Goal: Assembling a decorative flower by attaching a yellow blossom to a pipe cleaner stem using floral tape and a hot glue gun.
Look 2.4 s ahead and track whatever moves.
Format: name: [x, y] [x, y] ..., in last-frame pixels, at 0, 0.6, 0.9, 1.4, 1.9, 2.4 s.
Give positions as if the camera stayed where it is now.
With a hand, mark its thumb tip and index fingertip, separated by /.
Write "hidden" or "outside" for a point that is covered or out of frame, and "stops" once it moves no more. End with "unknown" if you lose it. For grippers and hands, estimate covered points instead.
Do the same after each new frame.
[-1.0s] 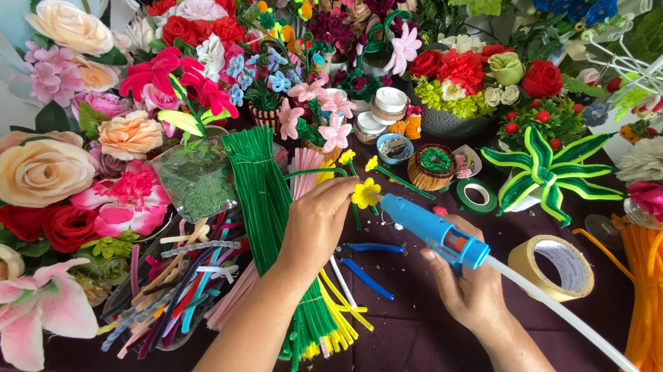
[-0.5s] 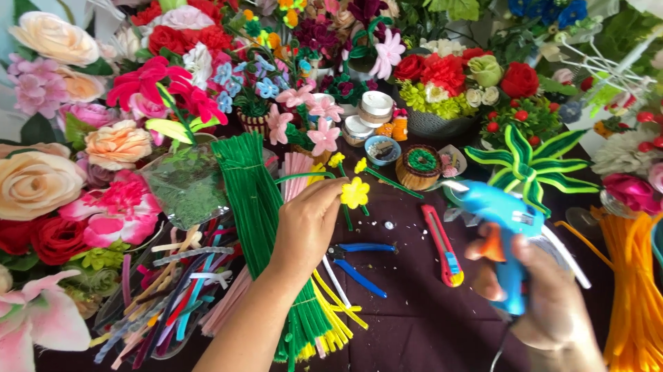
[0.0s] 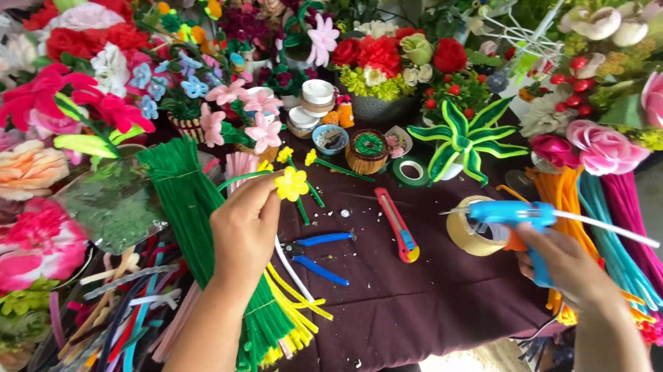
blue hot glue gun: [521, 220] [490, 218] stops
small white bead: [345, 213] [345, 213] [345, 213] [339, 217] [297, 191] [279, 191]
left hand: [271, 190]/[283, 173] [274, 190]/[282, 172] [278, 190]/[288, 181] [283, 191]/[290, 178] [286, 191]/[296, 180] [285, 190]/[295, 181]
right hand: [521, 225]/[511, 237] [460, 216]/[454, 210] [349, 208]/[348, 206] [349, 215]/[350, 215] [325, 189]/[320, 188] [310, 183]/[309, 185]

